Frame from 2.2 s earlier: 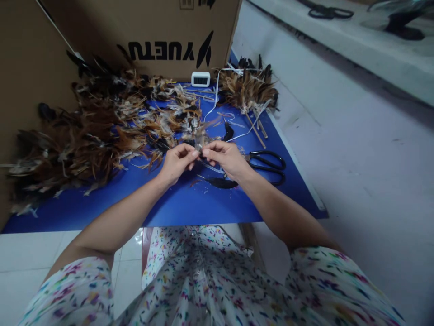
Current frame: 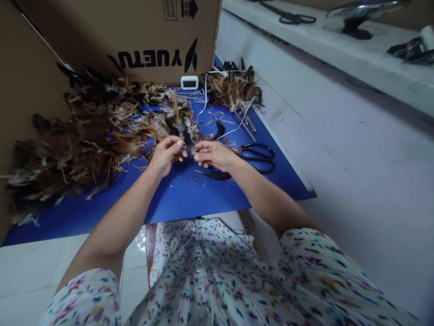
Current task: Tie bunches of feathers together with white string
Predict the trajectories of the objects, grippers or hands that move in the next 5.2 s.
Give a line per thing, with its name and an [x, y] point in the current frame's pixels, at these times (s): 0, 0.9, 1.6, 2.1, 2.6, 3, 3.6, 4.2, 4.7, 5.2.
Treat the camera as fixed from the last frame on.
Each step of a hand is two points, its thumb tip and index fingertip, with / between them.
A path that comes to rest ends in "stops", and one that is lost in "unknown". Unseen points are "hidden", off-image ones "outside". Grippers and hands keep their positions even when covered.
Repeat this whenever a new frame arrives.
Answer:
bunch of brown feathers: [179, 123] [151, 115] [145, 117] [140, 118] [123, 115] [119, 114] [116, 115] [113, 114] [116, 114] [163, 115]
broad black feather: [186, 139] [176, 124] [112, 116] [106, 145] [106, 145] [106, 145] [106, 145] [106, 145] [106, 145] hidden
left hand: [187, 142]/[179, 144] [163, 126]/[157, 133] unknown
right hand: [193, 160]/[194, 151] [198, 147]/[200, 150] [125, 151]/[129, 154] [159, 133]/[157, 135] [169, 150]/[169, 151] [173, 140]/[175, 139] [160, 131]/[164, 134] [155, 144]/[150, 143] [167, 146]/[167, 147] [187, 143]/[191, 142]

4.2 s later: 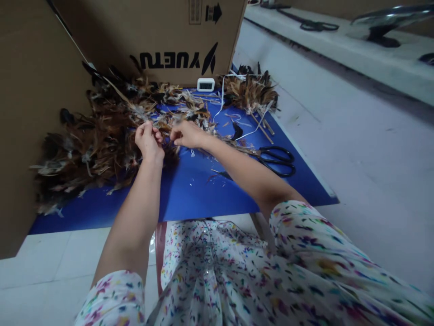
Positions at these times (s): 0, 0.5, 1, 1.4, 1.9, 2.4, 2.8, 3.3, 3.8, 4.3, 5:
bunch of brown feathers: [138, 110] [141, 111] [186, 114] [203, 123] [207, 126] [206, 126] [208, 126] [206, 126] [206, 126] [210, 129] [211, 131]
left hand: [151, 117]/[150, 125] [152, 117]/[152, 125] [190, 129]/[187, 133] [203, 138]/[197, 141] [208, 141]/[201, 144] [207, 138]/[198, 143] [206, 138]/[198, 143] [205, 138]/[198, 141] [201, 138]/[197, 141] [209, 139]/[200, 144] [212, 143]/[201, 147]
right hand: [175, 142]/[170, 141] [186, 145]/[186, 145] [206, 142]/[211, 141] [202, 142]/[206, 141] [202, 140]/[208, 141] [202, 141]/[207, 138] [203, 137]/[208, 139] [205, 133]/[210, 136] [203, 134]/[209, 137] [206, 126]/[211, 131] [205, 128]/[209, 134]

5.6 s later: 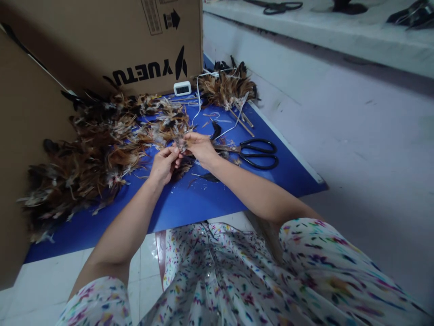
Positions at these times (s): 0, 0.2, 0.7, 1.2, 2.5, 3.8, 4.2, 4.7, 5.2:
bunch of brown feathers: [180, 139] [178, 138] [151, 129] [153, 130] [177, 134] [175, 134] [157, 128] [151, 129] [146, 128]
left hand: [183, 149]/[178, 155] [179, 146]/[174, 151] [157, 137]/[156, 142] [163, 138]/[159, 143] [179, 145]/[173, 151] [180, 144]/[175, 151] [164, 139]/[161, 147] [159, 137]/[157, 145] [154, 135]/[152, 144]
right hand: [173, 139]/[181, 143] [174, 139]/[179, 143] [186, 166]/[187, 166] [185, 160]/[185, 162] [187, 126]/[188, 125] [178, 143]/[179, 142] [188, 148]/[183, 150] [187, 157]/[185, 160] [186, 150]/[184, 152]

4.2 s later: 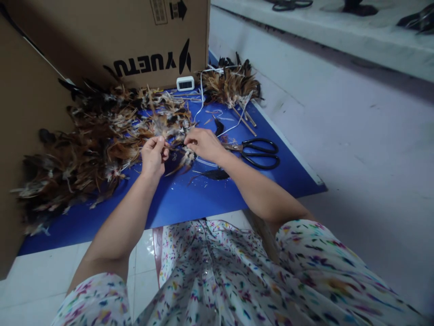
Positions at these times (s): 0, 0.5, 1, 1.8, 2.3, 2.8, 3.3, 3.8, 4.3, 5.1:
bunch of brown feathers: [159, 122] [153, 123] [147, 122] [164, 126] [172, 129] [163, 125] [168, 127] [170, 127] [174, 130] [179, 131]
left hand: [166, 134]/[163, 142] [161, 132]/[158, 140] [156, 129]/[153, 139] [171, 135]/[166, 142] [178, 141]/[173, 146] [166, 134]/[162, 141] [169, 137]/[166, 144] [169, 136]/[166, 143] [171, 137]/[169, 144] [175, 139]/[174, 146]
right hand: [189, 144]/[184, 146] [188, 153]/[186, 156] [188, 147]/[185, 148] [180, 143]/[188, 138] [174, 142]/[185, 140] [189, 154]/[189, 151] [173, 157]/[171, 158] [178, 143]/[182, 144] [183, 136]/[181, 138] [183, 138]/[185, 143]

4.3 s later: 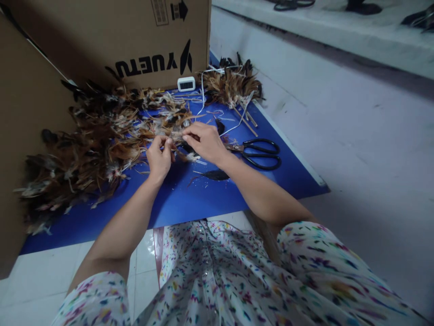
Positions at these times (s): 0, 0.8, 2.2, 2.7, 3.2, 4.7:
bunch of brown feathers: [175, 130] [180, 131] [182, 133] [183, 133] [184, 133] [160, 124]
left hand: [172, 138]/[170, 144] [176, 140]/[175, 146] [179, 140]/[176, 146] [180, 141]/[177, 147] [182, 142]/[178, 148] [169, 133]/[164, 141]
right hand: [184, 136]/[182, 139] [184, 138]/[185, 144] [188, 134]/[186, 141] [186, 134]/[185, 142] [184, 137]/[184, 141] [184, 160]/[182, 158]

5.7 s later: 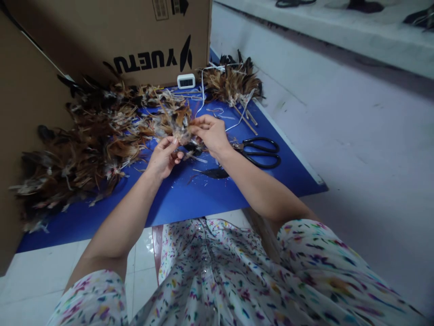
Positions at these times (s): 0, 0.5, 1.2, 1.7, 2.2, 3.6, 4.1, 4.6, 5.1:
left hand: [183, 138]/[175, 143] [180, 137]/[173, 143] [181, 138]/[172, 142] [177, 137]/[172, 142] [177, 139]/[174, 141] [177, 138]/[173, 142] [181, 140]/[176, 145] [182, 141]/[178, 145] [174, 134]/[169, 140]
right hand: [186, 126]/[192, 125] [187, 128]/[192, 123] [184, 130]/[193, 125] [184, 133]/[191, 126] [189, 123]/[195, 120] [189, 124]/[195, 121] [189, 129]/[195, 124] [190, 129]/[196, 125] [184, 134]/[184, 131]

